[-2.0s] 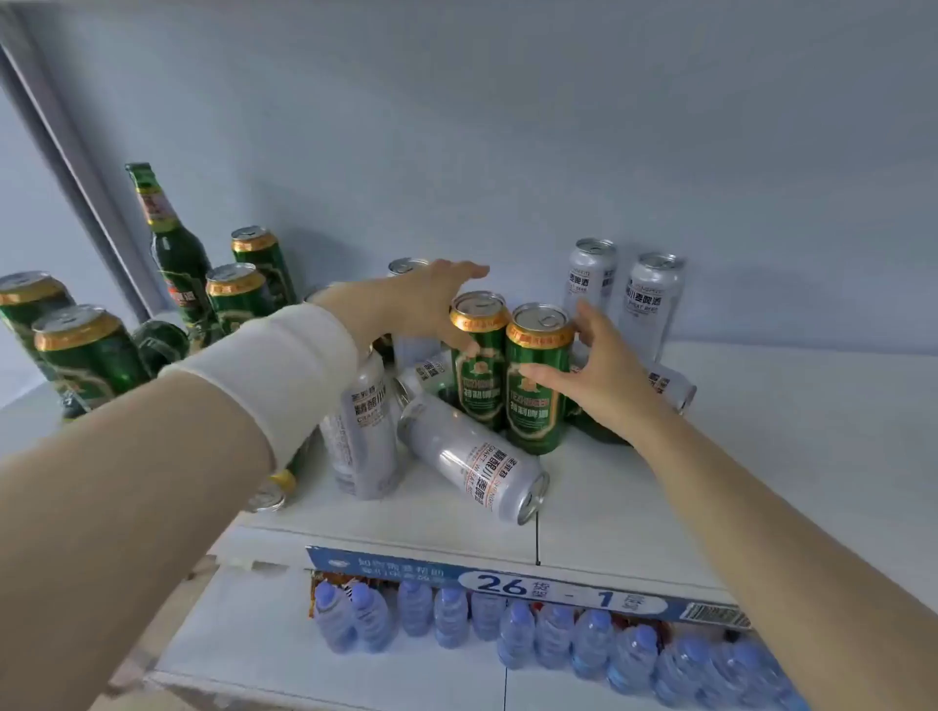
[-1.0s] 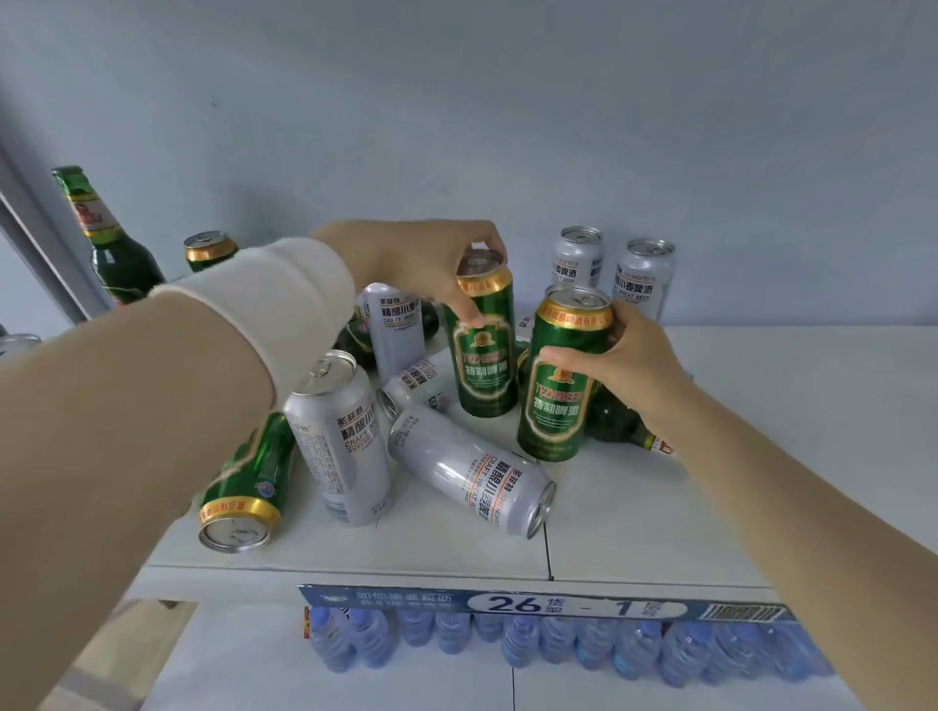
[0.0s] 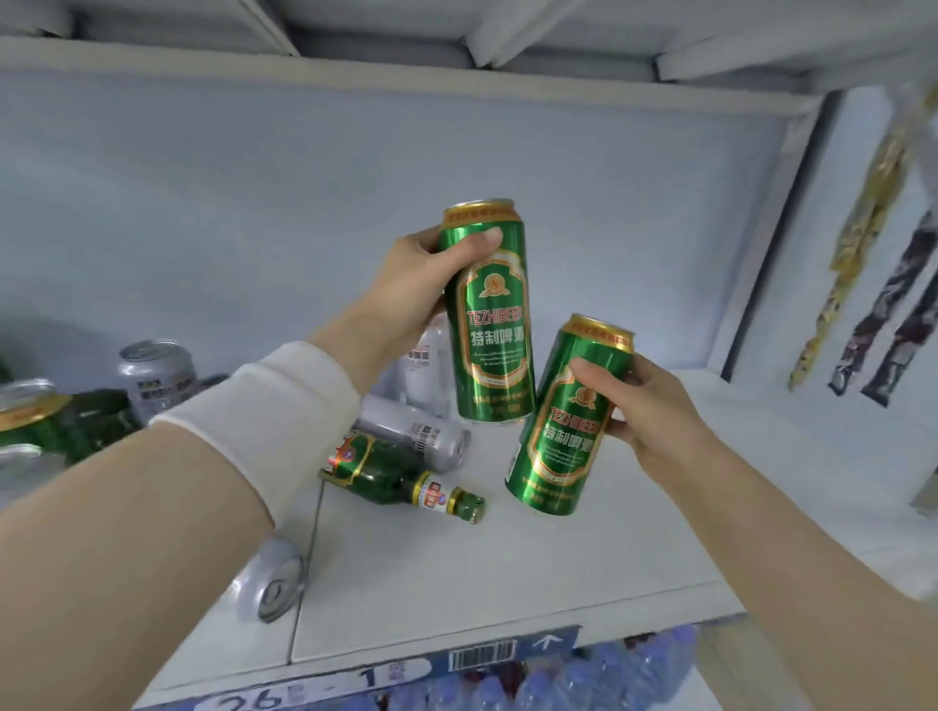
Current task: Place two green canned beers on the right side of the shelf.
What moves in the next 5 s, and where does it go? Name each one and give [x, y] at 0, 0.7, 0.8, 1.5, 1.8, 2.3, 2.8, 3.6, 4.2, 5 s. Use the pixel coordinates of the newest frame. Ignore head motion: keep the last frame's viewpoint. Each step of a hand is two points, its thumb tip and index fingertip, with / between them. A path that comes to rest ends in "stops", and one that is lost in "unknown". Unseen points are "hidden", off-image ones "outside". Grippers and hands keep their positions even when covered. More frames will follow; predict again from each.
green beer can with gold rim: [488, 312] [746, 354] [745, 357] [695, 353] [686, 342] [686, 340] [677, 338] [684, 340] [678, 340] [677, 347]
green beer can with gold rim: [570, 415] [858, 423] [861, 410] [753, 358] [724, 343] [725, 338] [714, 338] [723, 341] [717, 338] [724, 340]
left hand: [497, 241]/[496, 247] [768, 299]/[762, 293] [772, 307]/[762, 296] [715, 322]/[696, 301] [709, 320]/[684, 294] [709, 319]/[685, 292] [699, 317]/[679, 291] [706, 321]/[688, 295] [702, 320]/[680, 292] [702, 359]/[674, 321]
right hand: [567, 366]/[576, 353] [863, 382]/[852, 364] [865, 372]/[858, 357] [752, 342]/[749, 322] [726, 327]/[732, 303] [726, 323]/[726, 301] [717, 324]/[722, 300] [725, 327]/[731, 305] [720, 325]/[726, 302] [737, 350]/[760, 337]

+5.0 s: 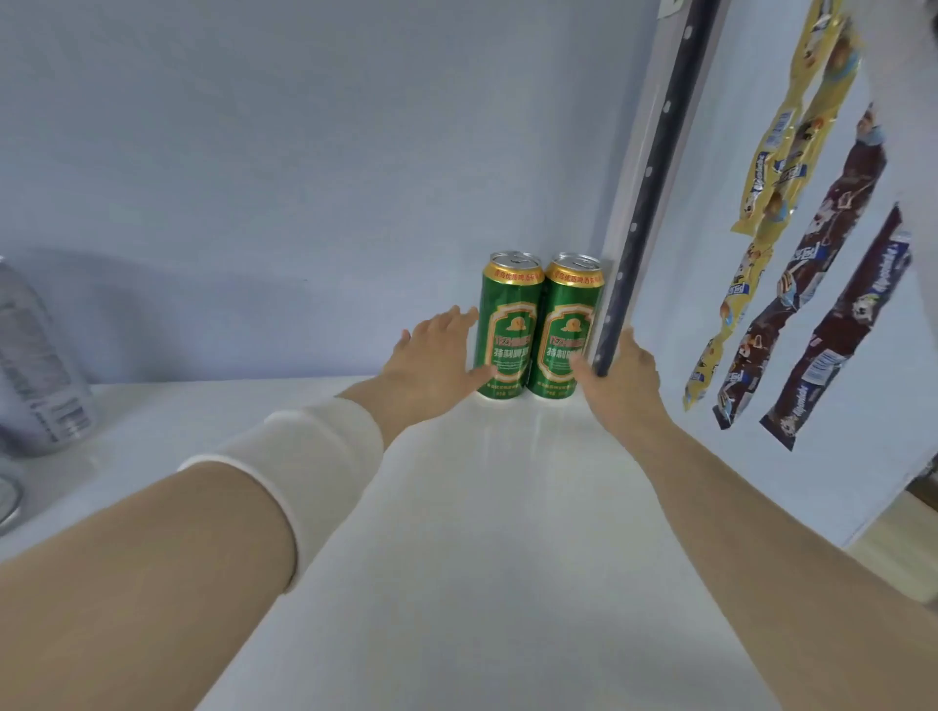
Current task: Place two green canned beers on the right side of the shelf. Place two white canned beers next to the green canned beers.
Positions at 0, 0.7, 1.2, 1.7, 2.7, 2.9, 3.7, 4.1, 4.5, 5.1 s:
left hand: [493, 361]/[468, 297] outside unknown
right hand: [560, 349]/[611, 330] [46, 614]/[191, 477] outside unknown

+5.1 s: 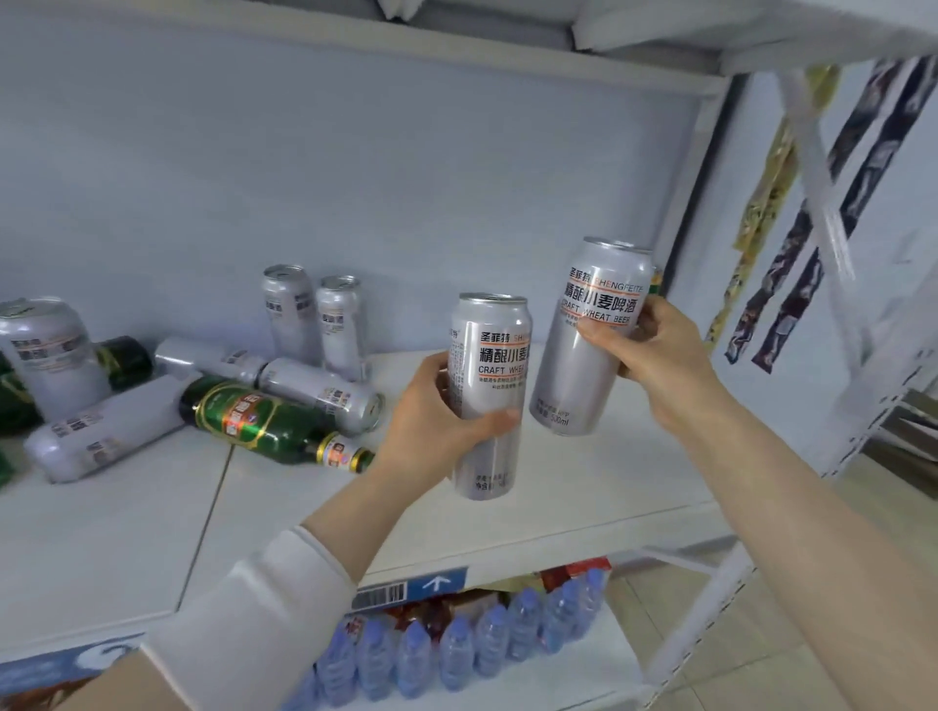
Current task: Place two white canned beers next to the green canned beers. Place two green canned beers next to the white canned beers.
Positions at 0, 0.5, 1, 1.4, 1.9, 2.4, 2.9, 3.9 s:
white beer can: [488, 396] [537, 342] [526, 321] [524, 324] [525, 318] [534, 314] stops
white beer can: [591, 337] [621, 300] [577, 291] [564, 306] stops
left hand: [511, 415]/[470, 360] [558, 354]/[524, 318] [541, 332]/[513, 303] [537, 334]/[512, 307] [535, 331]/[514, 300] [542, 327]/[522, 299] [544, 330]/[511, 292] [232, 410]/[220, 366]
right hand: [575, 322]/[598, 295] [609, 283]/[637, 255] [567, 288]/[585, 249] [561, 304]/[574, 259] [567, 310]/[558, 262] [572, 309]/[558, 261] [568, 303]/[560, 250] [328, 379]/[347, 321]

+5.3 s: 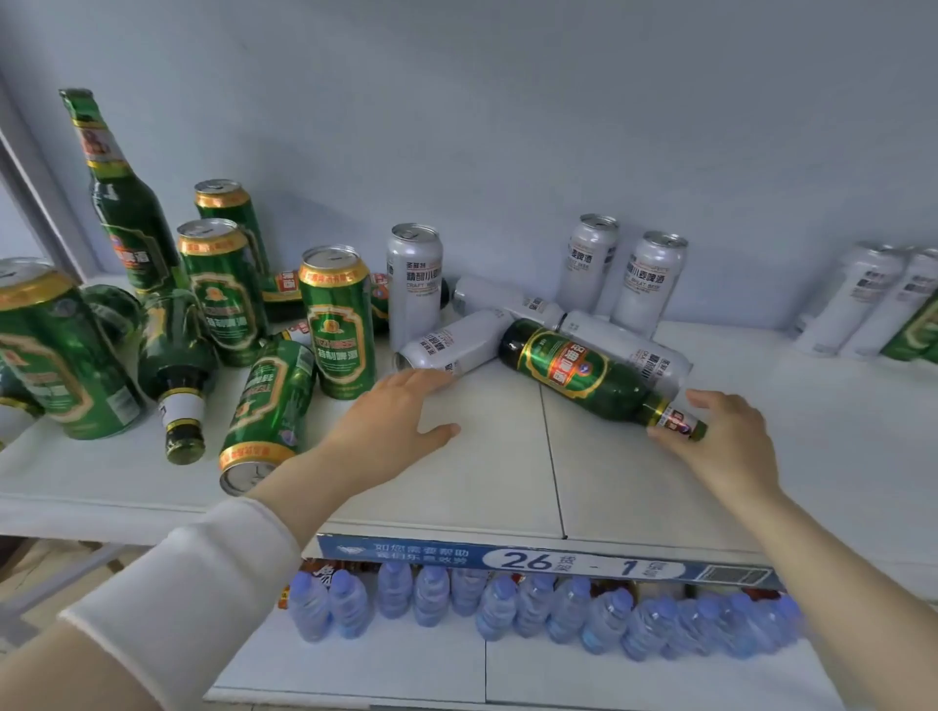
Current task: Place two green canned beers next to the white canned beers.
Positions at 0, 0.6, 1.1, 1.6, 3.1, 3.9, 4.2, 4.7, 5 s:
green beer can with gold rim: [268, 412] [268, 412] [268, 412] [272, 427] [607, 408] outside outside outside outside
green beer can with gold rim: [339, 323] [339, 323] [344, 320] [358, 321] [774, 325] outside outside outside outside
left hand: [459, 423]/[455, 366] [266, 393]/[307, 352] [233, 423]/[315, 403] [245, 442]/[316, 398] [645, 412]/[603, 353] outside outside outside outside
right hand: [648, 431]/[689, 396] [368, 328]/[419, 273] [309, 305]/[364, 264] [325, 301]/[375, 265] [759, 278]/[799, 255] outside outside outside outside

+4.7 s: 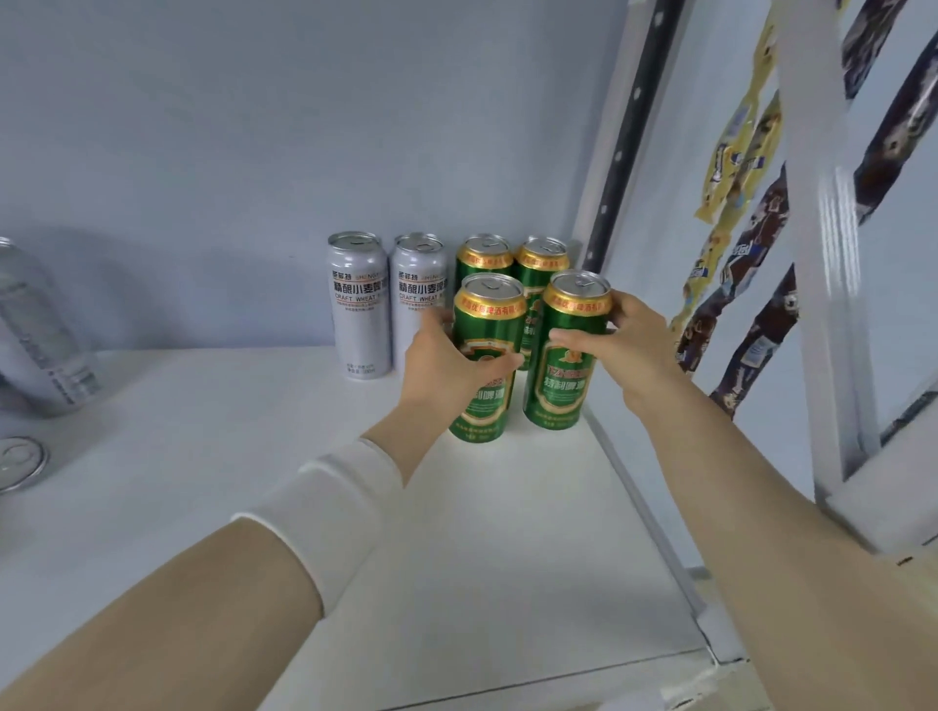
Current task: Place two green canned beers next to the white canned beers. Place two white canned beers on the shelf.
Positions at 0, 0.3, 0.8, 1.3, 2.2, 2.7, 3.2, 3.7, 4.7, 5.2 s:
green beer can with gold rim: [566, 350] [561, 345] [557, 345] [554, 341] [544, 353] stops
white beer can: [40, 328] [40, 328] [40, 328] [40, 328] [40, 328] [40, 328] [40, 328] [40, 328] [35, 322] [67, 258]
left hand: [523, 356]/[463, 314] [529, 352]/[467, 308] [514, 385]/[470, 318] [509, 371]/[464, 310] [425, 431]/[401, 351] outside outside outside outside outside
right hand: [546, 335]/[581, 294] [544, 328]/[571, 287] [545, 357]/[568, 316] [544, 353]/[575, 316] [512, 412]/[589, 378] [19, 531]/[143, 437] outside outside outside/[64, 251] outside/[82, 168]

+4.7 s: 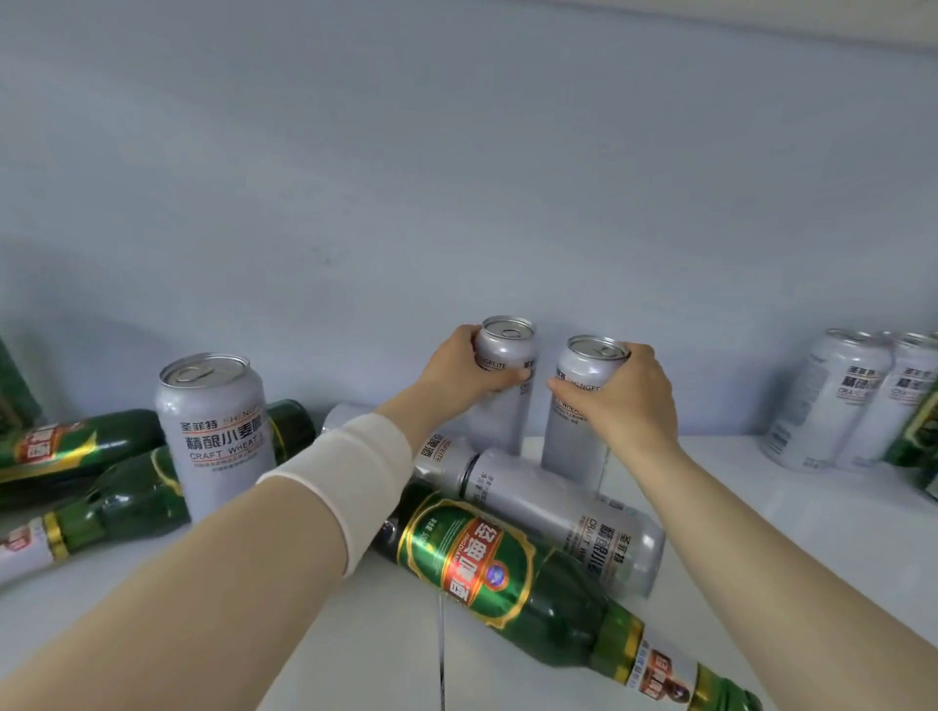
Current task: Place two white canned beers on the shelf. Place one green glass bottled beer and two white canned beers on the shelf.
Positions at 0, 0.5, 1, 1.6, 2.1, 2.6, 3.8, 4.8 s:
white beer can: [500, 384] [566, 319] [876, 380] outside outside outside outside outside
white beer can: [582, 410] [710, 356] outside outside outside outside outside hidden
left hand: [524, 373]/[489, 336] [607, 291]/[547, 251] [906, 325]/[794, 286] outside/[864, 365] outside/[882, 368] outside/[870, 358] outside [501, 500]/[451, 404]
right hand: [547, 377]/[613, 346] [687, 317]/[729, 278] outside outside outside outside outside [557, 463]/[559, 390]

